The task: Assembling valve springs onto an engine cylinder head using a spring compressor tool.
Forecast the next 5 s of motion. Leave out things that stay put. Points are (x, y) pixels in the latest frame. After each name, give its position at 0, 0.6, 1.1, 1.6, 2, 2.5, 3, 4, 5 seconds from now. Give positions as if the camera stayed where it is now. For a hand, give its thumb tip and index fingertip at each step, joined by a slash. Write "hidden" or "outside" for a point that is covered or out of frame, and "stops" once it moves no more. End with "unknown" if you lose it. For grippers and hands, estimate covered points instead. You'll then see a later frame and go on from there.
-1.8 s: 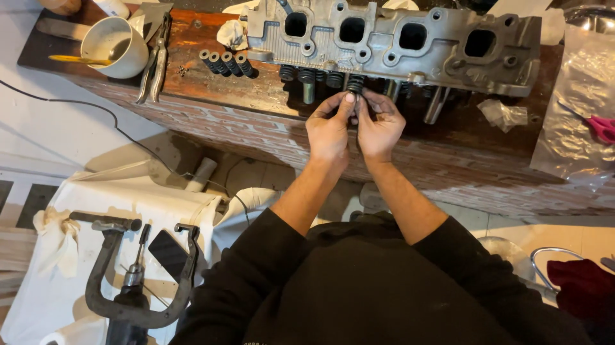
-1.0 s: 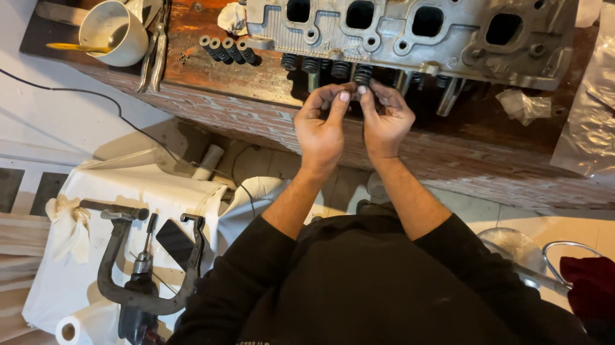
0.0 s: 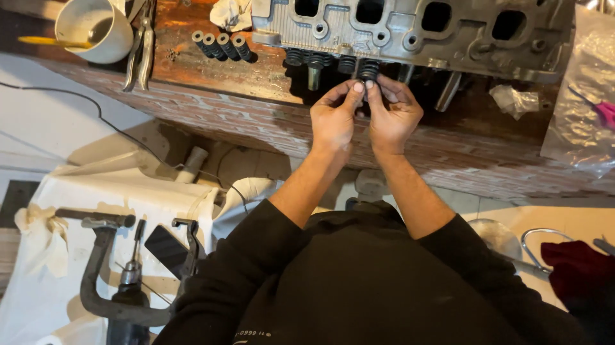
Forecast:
left hand: (360, 85)/(356, 84) (361, 81)/(356, 82) (364, 83)/(356, 84) (368, 85)/(358, 86) (364, 85)/(356, 88) (367, 83)/(361, 84) (367, 91)/(366, 87) stops
right hand: (368, 85)/(378, 79) (365, 84)/(374, 79) (364, 87)/(373, 81) (368, 86)/(376, 80) (369, 88)/(375, 82) (368, 90)/(371, 80) (364, 14)/outside (359, 20)/outside (359, 49)/outside

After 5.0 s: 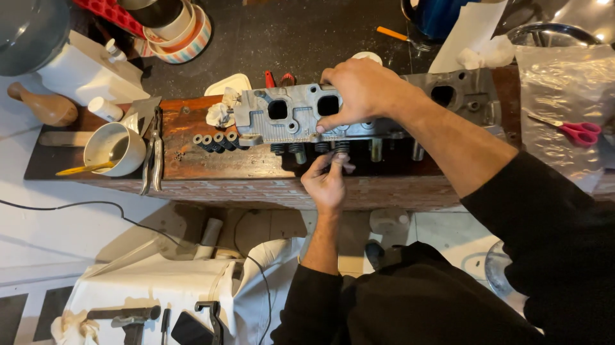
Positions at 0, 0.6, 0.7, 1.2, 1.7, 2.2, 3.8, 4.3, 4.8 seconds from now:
C-shaped valve spring compressor: (133, 326) (133, 326) (133, 326) (133, 326) (133, 326) outside outside (159, 141) (50, 47)
left hand: (341, 156)/(340, 153) (344, 158)/(345, 154) (343, 161)/(343, 154) (293, 278)/(291, 269) outside outside unknown
right hand: (326, 131)/(334, 85) (341, 149)/(327, 77) (358, 167)/(325, 77) unknown

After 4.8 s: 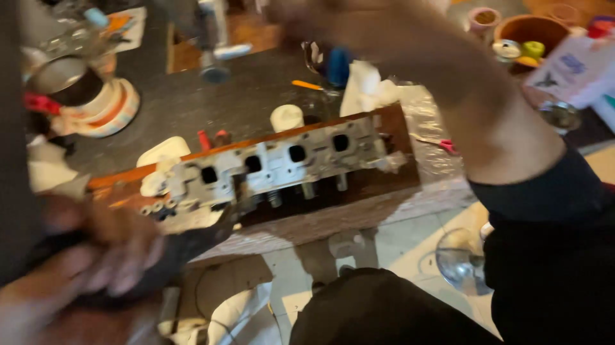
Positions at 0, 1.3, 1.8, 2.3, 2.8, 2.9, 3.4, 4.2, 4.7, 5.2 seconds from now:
C-shaped valve spring compressor: (19, 163) (165, 87) (169, 132) (194, 143) (225, 141) (225, 143) (225, 153) (225, 159) (231, 151) (241, 155)
left hand: (88, 265)/(80, 222) (197, 188)/(206, 151) (224, 187)/(221, 162) (239, 201)/(236, 175) (269, 210)/(263, 191) (272, 211)/(264, 200) (279, 220)/(268, 204) (281, 226)/(268, 210) (287, 224)/(273, 208) (286, 230)/(278, 208)
right hand: (297, 14)/(282, 38) (392, 222)/(377, 204) (313, 209)/(315, 197) (310, 205)/(310, 195) (310, 194)/(311, 193) (305, 188)/(311, 194) (299, 187)/(308, 193) (294, 189)/(321, 201) (321, 223)/(322, 211) (307, 122)/(304, 111)

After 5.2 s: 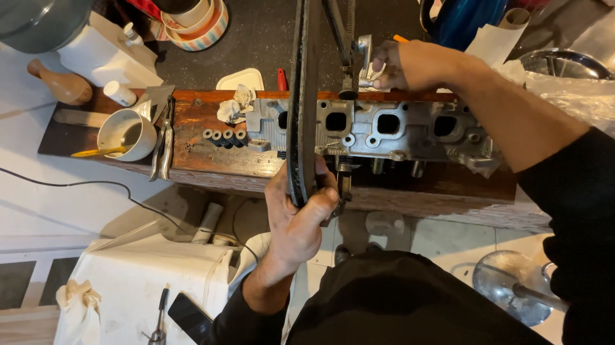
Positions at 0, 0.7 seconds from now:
right hand: (382, 86)/(382, 72) (384, 31)/(373, 22)

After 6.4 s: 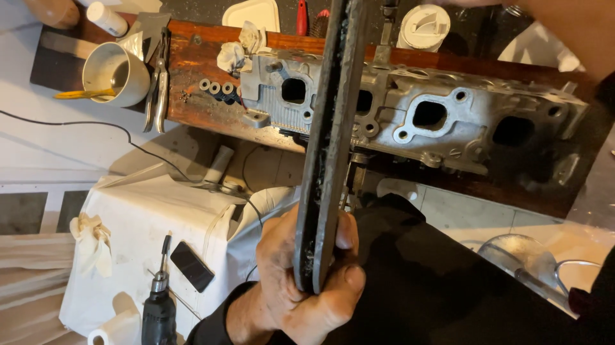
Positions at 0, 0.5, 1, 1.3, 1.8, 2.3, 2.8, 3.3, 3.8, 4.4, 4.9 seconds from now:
C-shaped valve spring compressor: (332, 134) (329, 132) (333, 121) (327, 122) (344, 124) (337, 128) (361, 121) (344, 115) (349, 115) (386, 123) (385, 123)
left hand: (351, 280)/(346, 244) (355, 279)/(349, 247) (355, 278)/(349, 244) (350, 278)/(346, 254) (351, 290)/(344, 264) (344, 302)/(340, 265) outside/(358, 293) (322, 36)/outside (380, 16)/outside (381, 1)/outside (383, 2)/outside

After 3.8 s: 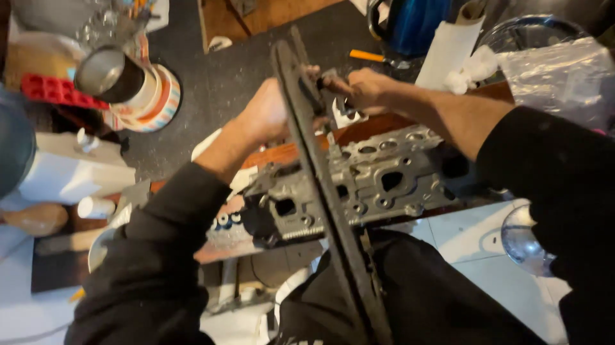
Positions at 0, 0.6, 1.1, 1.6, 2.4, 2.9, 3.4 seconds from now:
C-shaped valve spring compressor: (324, 192) (355, 189) (354, 190) (357, 179) (359, 182) (361, 181) (371, 183)
left hand: (320, 118)/(312, 92) (317, 110)/(316, 82) (318, 110)/(317, 82) (316, 112)/(316, 82) (321, 115)/(316, 72) (315, 113)/(310, 79) (320, 112)/(317, 76)
right hand: (325, 84)/(353, 112) (333, 78)/(369, 104) (324, 97)/(335, 86) (338, 93)/(321, 48) (355, 119)/(352, 107) (392, 236)/(382, 230) (371, 236)/(378, 223)

